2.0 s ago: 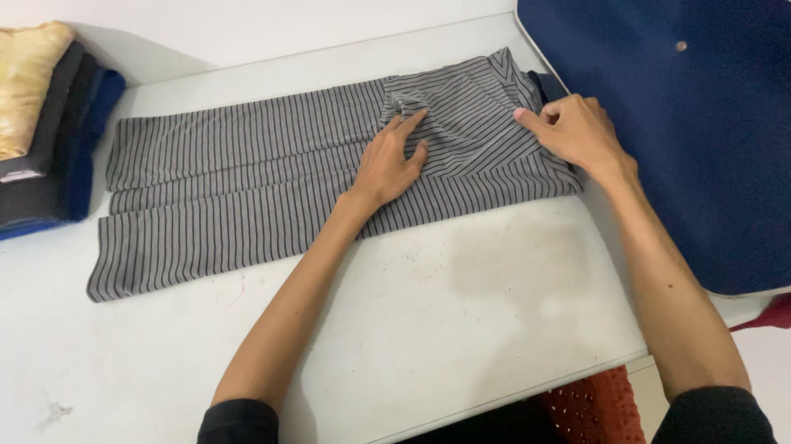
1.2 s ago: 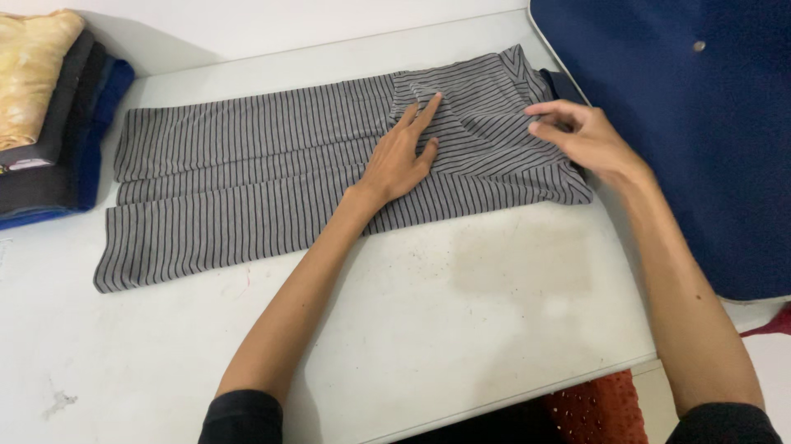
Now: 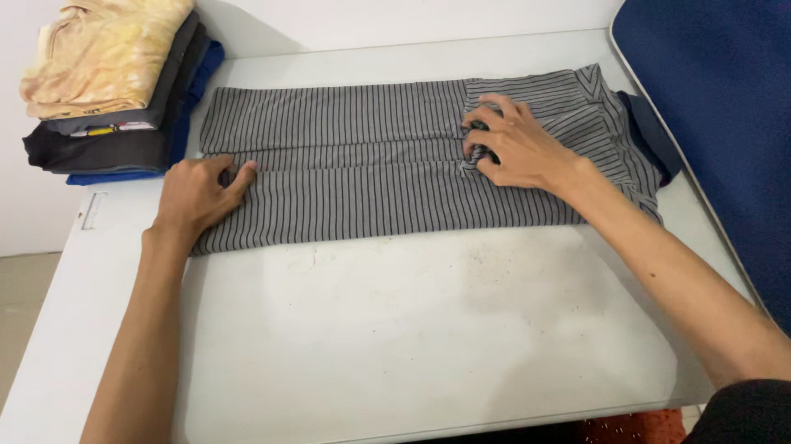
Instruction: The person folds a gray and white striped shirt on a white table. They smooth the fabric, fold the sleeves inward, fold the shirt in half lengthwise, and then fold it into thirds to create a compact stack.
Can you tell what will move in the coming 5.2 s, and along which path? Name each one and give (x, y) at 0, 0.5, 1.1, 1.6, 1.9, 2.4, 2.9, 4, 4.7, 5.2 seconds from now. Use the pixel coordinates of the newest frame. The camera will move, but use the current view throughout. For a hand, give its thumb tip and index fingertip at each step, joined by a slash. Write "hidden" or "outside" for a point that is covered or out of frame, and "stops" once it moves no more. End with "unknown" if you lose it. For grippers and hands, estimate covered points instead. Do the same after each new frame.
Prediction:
gray striped shirt with navy collar: (414, 160) (415, 154) (413, 151) (413, 151) (413, 151) (405, 156) (404, 154) (399, 160) stops
left hand: (253, 166)/(229, 177) (220, 144)/(208, 168) (352, 182)/(340, 160) (254, 218)/(244, 177) (310, 195)/(309, 177) (493, 132)/(471, 133) (485, 127)/(470, 118) (466, 147)/(497, 98) (484, 129)/(475, 88) (485, 132)/(482, 83)
right hand: (484, 161)/(473, 149) (505, 128)/(518, 113) (398, 197)/(388, 165) (402, 200)/(391, 166) (478, 157)/(470, 147) (594, 173)/(613, 181) (594, 141)/(620, 141) (589, 120)/(585, 100) (592, 124)/(610, 134) (589, 139)/(600, 143)

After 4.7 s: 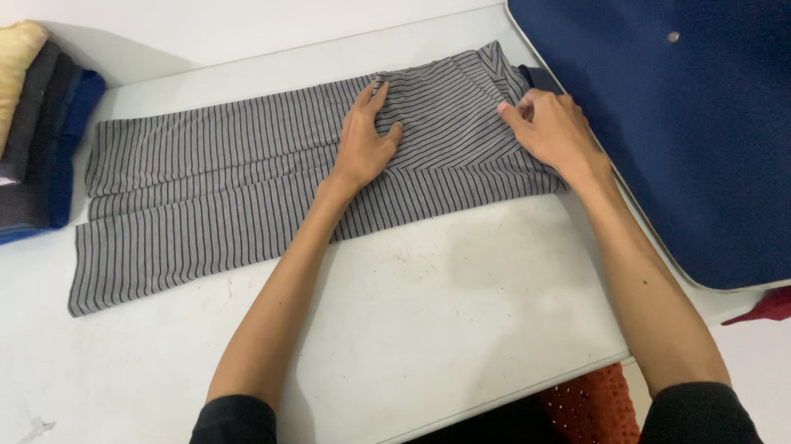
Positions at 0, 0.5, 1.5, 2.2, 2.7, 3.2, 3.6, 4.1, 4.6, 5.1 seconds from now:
left hand: (398, 129)/(382, 87) (399, 131)/(387, 82) (386, 164)/(390, 127) (385, 158)/(390, 93) (399, 137)/(389, 99) (405, 136)/(393, 85) (358, 171)/(342, 133) (134, 190)/(117, 213) (112, 181)/(92, 201) (239, 236)/(211, 193)
right hand: (501, 111)/(521, 118) (502, 126)/(514, 128) (511, 107)/(520, 105) (524, 100)/(533, 105) (505, 116)/(521, 115) (524, 112)/(531, 108) (527, 117)/(525, 111) (377, 164)/(383, 152) (375, 150)/(387, 142) (358, 203)/(343, 176)

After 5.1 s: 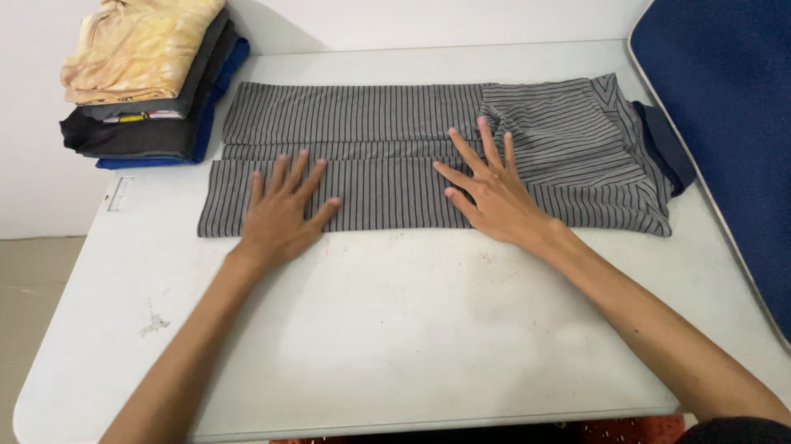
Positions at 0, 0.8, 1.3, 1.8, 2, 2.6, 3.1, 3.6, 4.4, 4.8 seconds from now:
left hand: (337, 203)/(318, 163) (495, 140)/(475, 128) (504, 140)/(482, 139) (499, 132)/(483, 117) (498, 128)/(481, 115) (491, 127)/(482, 109) (495, 118)/(497, 113) (491, 165)/(494, 174) (504, 176)/(515, 160) (497, 180)/(504, 145)
right hand: (447, 194)/(436, 167) (601, 157)/(627, 163) (631, 135)/(646, 134) (577, 125)/(597, 123) (587, 123)/(598, 123) (590, 124)/(596, 116) (607, 107)/(598, 110) (616, 131)/(607, 164) (607, 163)/(598, 139) (610, 169)/(599, 131)

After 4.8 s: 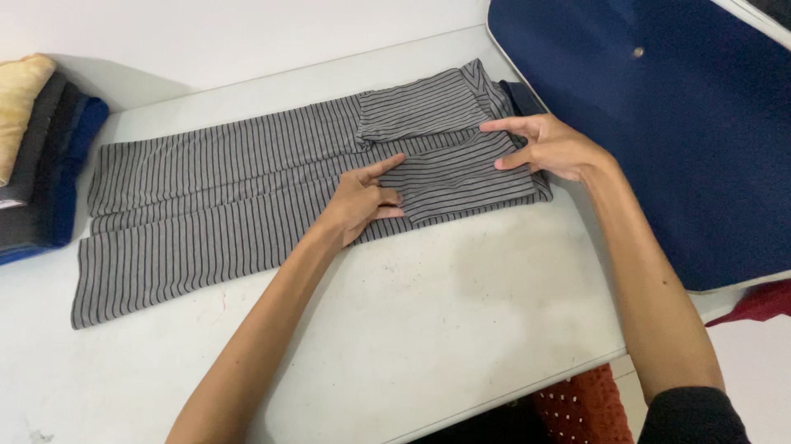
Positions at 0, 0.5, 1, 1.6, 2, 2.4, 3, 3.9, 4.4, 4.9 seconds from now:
left hand: (397, 197)/(399, 160) (407, 218)/(397, 164) (390, 195)/(387, 164) (387, 192)/(383, 160) (384, 191)/(375, 160) (372, 170)/(369, 157) (423, 215)/(403, 173) (426, 210)/(393, 164) (402, 171)/(387, 137) (403, 170)/(388, 137)
right hand: (499, 166)/(483, 130) (506, 176)/(488, 126) (497, 166)/(487, 136) (490, 164)/(482, 136) (493, 167)/(488, 129) (506, 137)/(503, 122) (437, 185)/(437, 150) (466, 163)/(486, 124) (450, 158)/(459, 125) (423, 169)/(424, 137)

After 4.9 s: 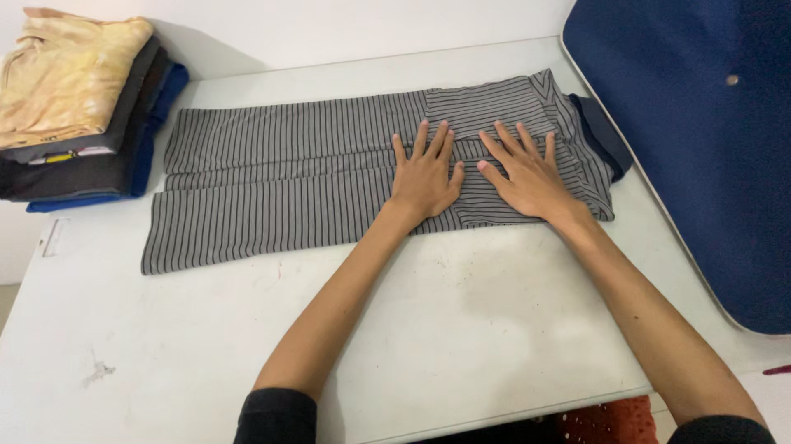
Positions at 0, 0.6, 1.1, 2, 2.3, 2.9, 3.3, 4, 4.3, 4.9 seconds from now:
gray striped shirt with navy collar: (377, 168) (377, 168) (377, 168) (372, 159) (373, 164) (387, 163) (408, 156) (443, 159) (455, 158) (460, 165)
left hand: (458, 166)/(446, 131) (267, 170)/(253, 144) (200, 181)/(181, 164) (178, 200)/(164, 206) (183, 193)/(151, 188) (174, 177)/(184, 190) (228, 162)/(229, 169) (381, 155)/(372, 139) (435, 145)/(426, 125) (414, 170)/(387, 137)
right hand: (479, 166)/(482, 135) (485, 170)/(493, 133) (469, 167)/(473, 137) (204, 118)/(210, 111) (202, 110)/(200, 100) (209, 83)/(220, 86) (262, 88)/(258, 88) (369, 95)/(363, 81) (419, 93)/(410, 69) (461, 129)/(460, 109)

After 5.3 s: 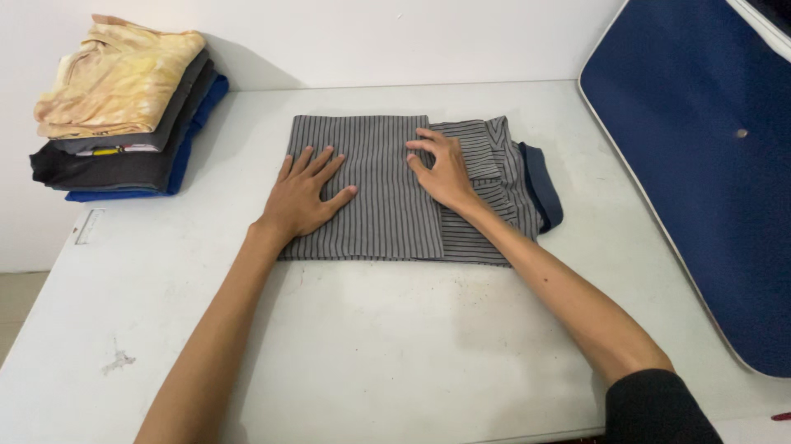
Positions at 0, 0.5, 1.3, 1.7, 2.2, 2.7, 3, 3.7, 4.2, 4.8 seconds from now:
gray striped shirt with navy collar: (410, 189) (395, 194) (397, 187) (409, 184) (422, 189) (420, 194) (425, 191) (421, 193) (416, 194) (428, 189)
left hand: (354, 192)/(337, 159) (443, 282)/(421, 250) (419, 229)/(406, 230) (474, 196)/(466, 181) (518, 242)/(513, 223) (457, 237)/(446, 195) (411, 217)/(394, 179) (368, 157)/(349, 133) (371, 155)/(352, 133) (356, 161)/(324, 132)
right hand: (410, 160)/(408, 148) (425, 139)/(426, 133) (414, 145)/(409, 128) (469, 114)/(458, 92) (507, 128)/(499, 107) (502, 155)/(492, 133) (504, 151)/(503, 131) (445, 162)/(469, 137) (420, 158)/(431, 132) (434, 154)/(449, 120)

